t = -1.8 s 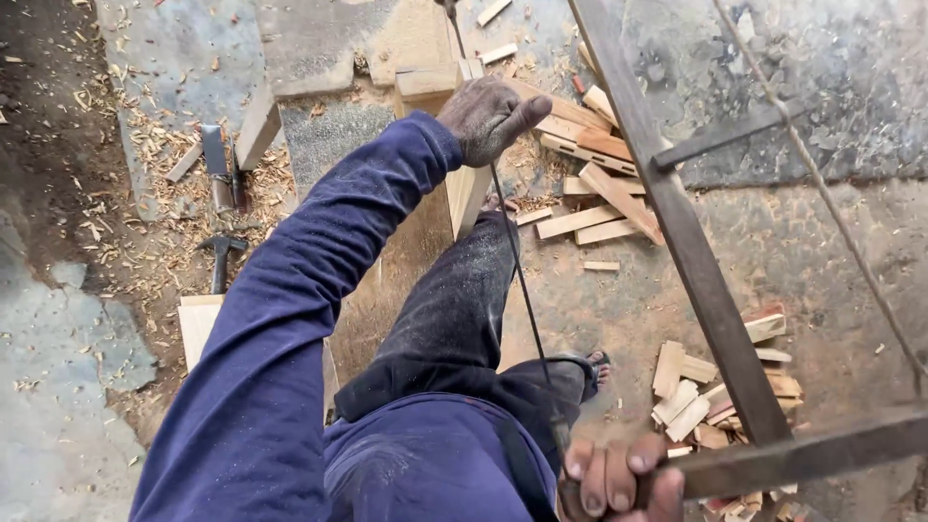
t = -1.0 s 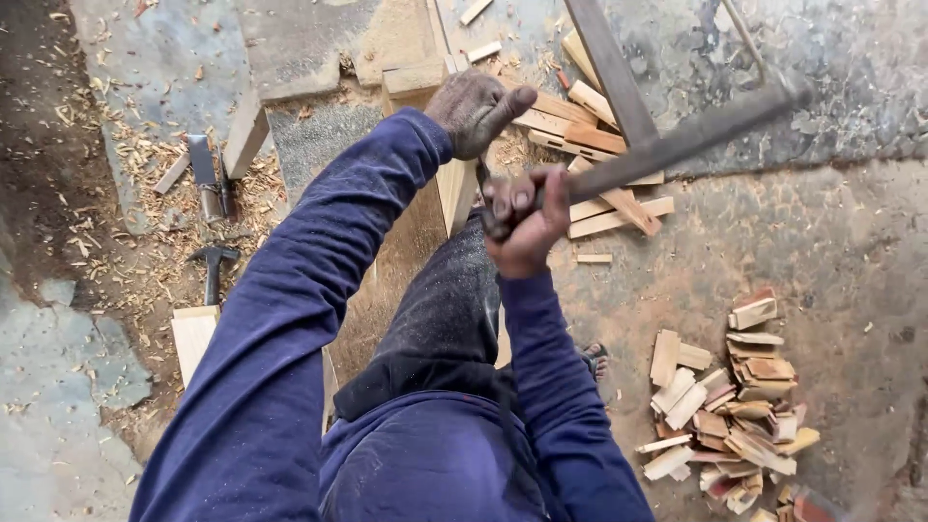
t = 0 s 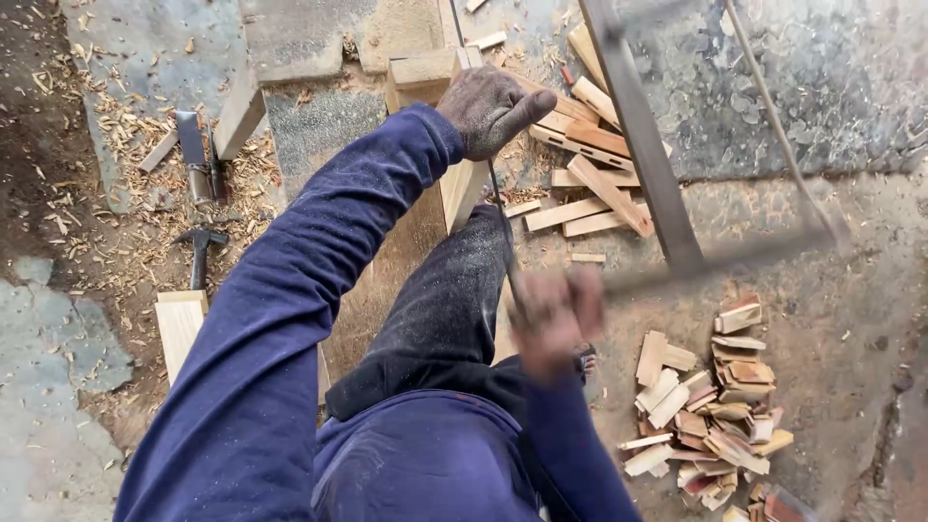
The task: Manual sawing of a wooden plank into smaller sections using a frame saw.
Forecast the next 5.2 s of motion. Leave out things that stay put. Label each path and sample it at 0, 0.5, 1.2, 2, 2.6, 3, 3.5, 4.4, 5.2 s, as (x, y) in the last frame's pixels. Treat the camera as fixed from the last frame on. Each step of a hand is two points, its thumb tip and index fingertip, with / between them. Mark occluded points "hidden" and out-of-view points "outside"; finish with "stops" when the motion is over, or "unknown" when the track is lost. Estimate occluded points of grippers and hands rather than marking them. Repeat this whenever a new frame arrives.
wooden frame saw: (638, 116) (644, 145) (625, 102) (659, 191) (606, 114) (593, 78) (633, 102) (641, 119) (670, 196)
pale wooden plank with mortises: (463, 151) (465, 153) (486, 139) (493, 131) (492, 133) (486, 137) (488, 127) (496, 135) (491, 123)
left hand: (546, 105)/(492, 126) (544, 108)/(492, 122) (510, 176)/(462, 118) (522, 178)/(466, 122) (512, 181)/(466, 115) (512, 191)/(461, 117) (516, 188)/(464, 117) (516, 192)/(463, 116) (513, 180)/(458, 108)
right hand: (593, 274)/(572, 300) (591, 339)/(584, 338) (609, 239)/(588, 251) (688, 442)/(653, 452) (654, 291)/(621, 307) (649, 233)/(611, 261) (702, 322)/(654, 317) (626, 275)/(596, 302) (646, 406)/(618, 431)

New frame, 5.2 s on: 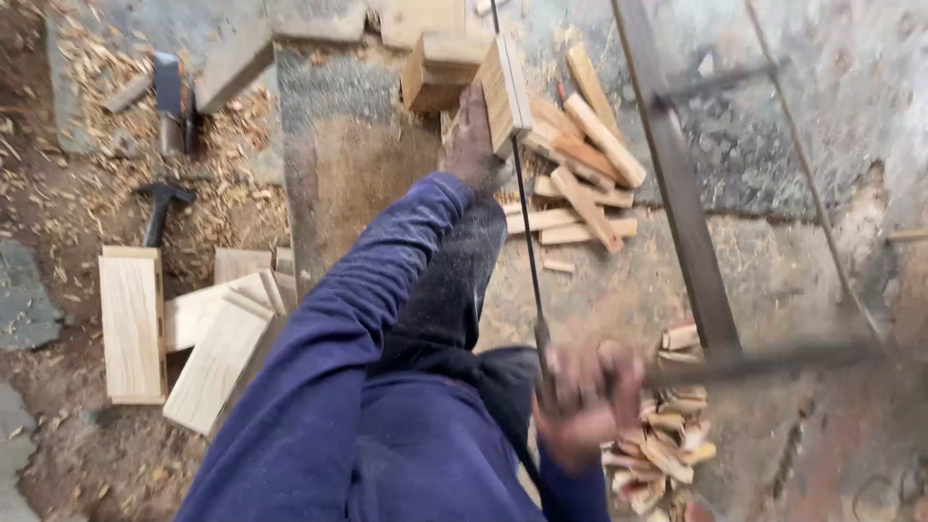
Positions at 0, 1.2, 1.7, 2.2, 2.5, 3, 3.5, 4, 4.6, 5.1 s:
wooden frame saw: (674, 167) (692, 169) (692, 185) (624, 40) outside (660, 88) (614, 32) (613, 13) (655, 95) (674, 122)
left hand: (506, 164)/(469, 84) (509, 162)/(470, 77) (511, 162)/(473, 79) (503, 160)/(460, 76) (505, 140)/(460, 60) (501, 149)/(465, 69) (501, 142)/(462, 71) (496, 147)/(470, 72) (502, 148)/(466, 66) (496, 148)/(468, 65)
right hand: (636, 355)/(609, 378) (679, 412)/(641, 418) (669, 435)/(634, 434) (606, 169)/(579, 178) (616, 161)/(586, 170) (681, 346)/(641, 352) (632, 210)/(595, 236) (646, 160)/(603, 174) (677, 301)/(634, 310) (711, 334)/(660, 346)

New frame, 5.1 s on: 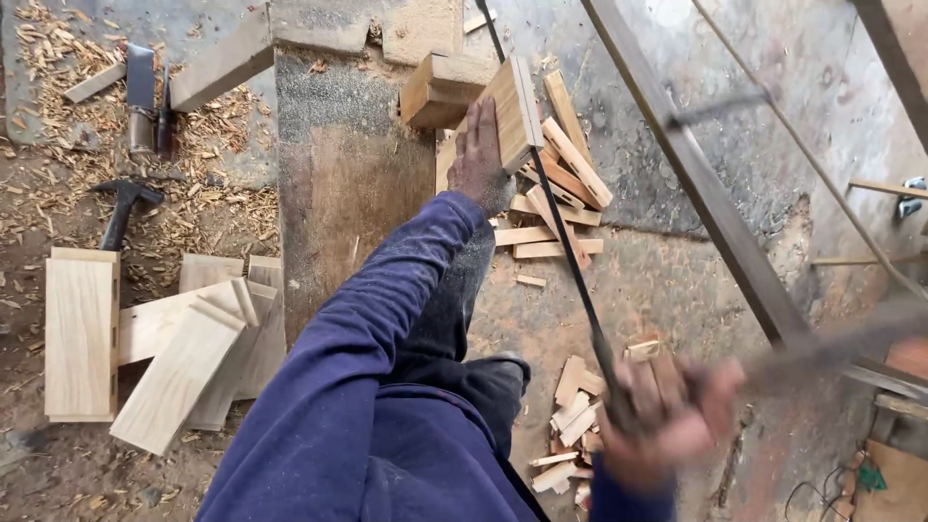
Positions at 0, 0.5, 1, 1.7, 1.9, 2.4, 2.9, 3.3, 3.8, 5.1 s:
wooden frame saw: (693, 167) (685, 219) (677, 252) (849, 306) (746, 498) (650, 352) (587, 350) (574, 346) (580, 334) (571, 331)
pale wooden plank with mortises: (502, 123) (494, 122) (492, 122) (472, 124) (406, 131) (368, 188) (366, 173) (366, 167) (396, 164) (373, 145)
left hand: (508, 177)/(486, 99) (503, 172)/(480, 94) (505, 156)/(476, 98) (481, 173)/(459, 110) (414, 161)/(402, 144) (290, 197)/(305, 191) (308, 156)/(315, 151) (378, 184)/(301, 188) (441, 247)/(416, 205) (259, 196)/(242, 197)
right hand: (728, 360)/(684, 372) (679, 437)/(638, 431) (639, 453)/(607, 449) (721, 485)/(702, 462) (703, 504)/(706, 483) (562, 397)/(567, 401) (526, 396)/(527, 401) (523, 394)/(523, 399) (527, 387)/(526, 392) (521, 381)/(520, 386)

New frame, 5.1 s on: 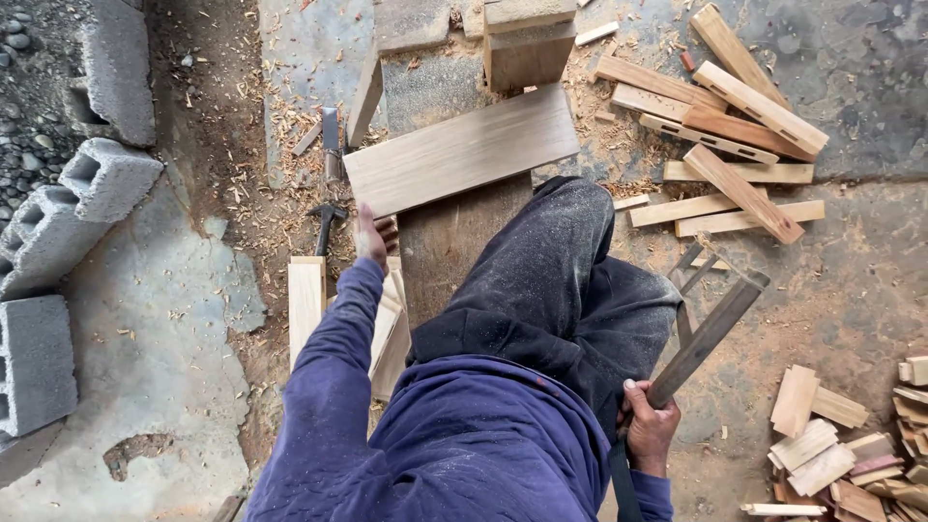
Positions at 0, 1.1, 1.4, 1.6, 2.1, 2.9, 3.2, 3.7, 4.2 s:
wooden frame saw: (703, 319) (670, 288) (663, 286) (662, 290) (620, 334) (621, 318) (628, 311) (676, 304) (819, 257)
pale wooden plank with mortises: (461, 149) (443, 160) (434, 162) (432, 163) (429, 145) (399, 100) (231, 28) outside (421, 90)
left hand: (362, 201)/(370, 210) (344, 209)/(354, 207) (337, 200)/(331, 197) (352, 204)/(347, 211) (359, 161)/(366, 164) (383, 111)/(393, 107) (200, 51)/(239, 36) outside (426, 100)/(431, 103)
right hand: (629, 381)/(629, 389) (692, 363)/(723, 373) (686, 350)/(714, 358) (682, 357)/(709, 365) (598, 410)/(608, 413) (578, 384)/(592, 378) (588, 376)/(598, 378) (634, 374)/(639, 394) (700, 428)/(702, 424)

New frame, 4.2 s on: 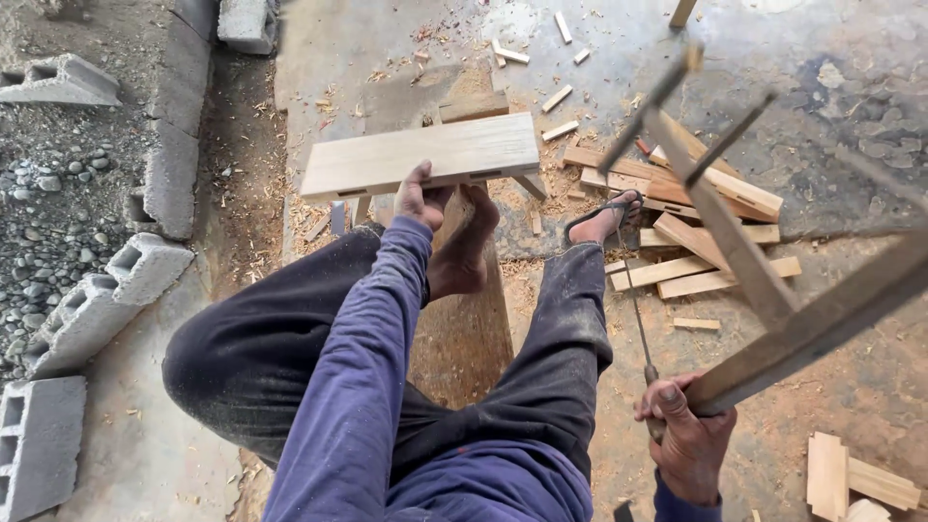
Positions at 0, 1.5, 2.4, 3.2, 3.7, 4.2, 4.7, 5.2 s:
wooden frame saw: (725, 225) (645, 136) (662, 136) (645, 122) (657, 136) (653, 168) (654, 180) (637, 129)
pale wooden plank with mortises: (422, 157) (405, 161) (404, 143) stops
left hand: (425, 160)/(430, 164) (420, 164)/(426, 176) (506, 179)/(494, 95) (497, 175)/(497, 101) (481, 174)/(490, 95) stops
right hand: (665, 384)/(670, 386) (593, 265)/(584, 282) (602, 244)/(597, 256) (580, 228)/(574, 248) (605, 257)/(592, 267) (614, 307)/(597, 316) (618, 334)/(601, 341) (585, 222)/(575, 234)

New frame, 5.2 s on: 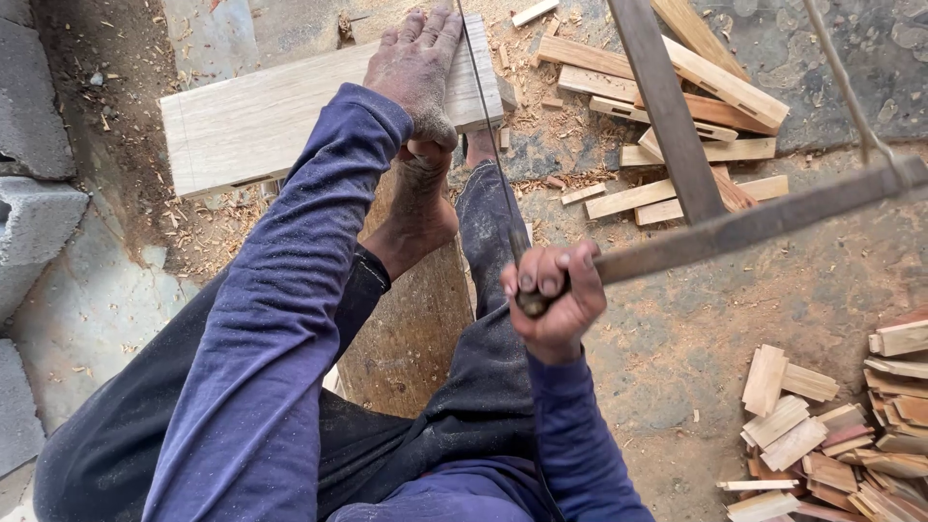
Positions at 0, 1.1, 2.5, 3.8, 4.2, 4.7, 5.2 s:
wooden frame saw: (667, 116) (661, 80) (652, 62) (674, 148) (655, 67) (658, 105) (657, 83)
left hand: (449, 142)/(450, 12) (449, 137)/(449, 10) (455, 126)/(430, 17) (445, 124)/(435, 14) stops
right hand: (584, 251)/(570, 266) (563, 176)/(545, 205) (562, 135)/(542, 158) (561, 302)/(584, 316) (533, 172)/(552, 189) (542, 238)/(558, 263) (543, 194)/(560, 210)

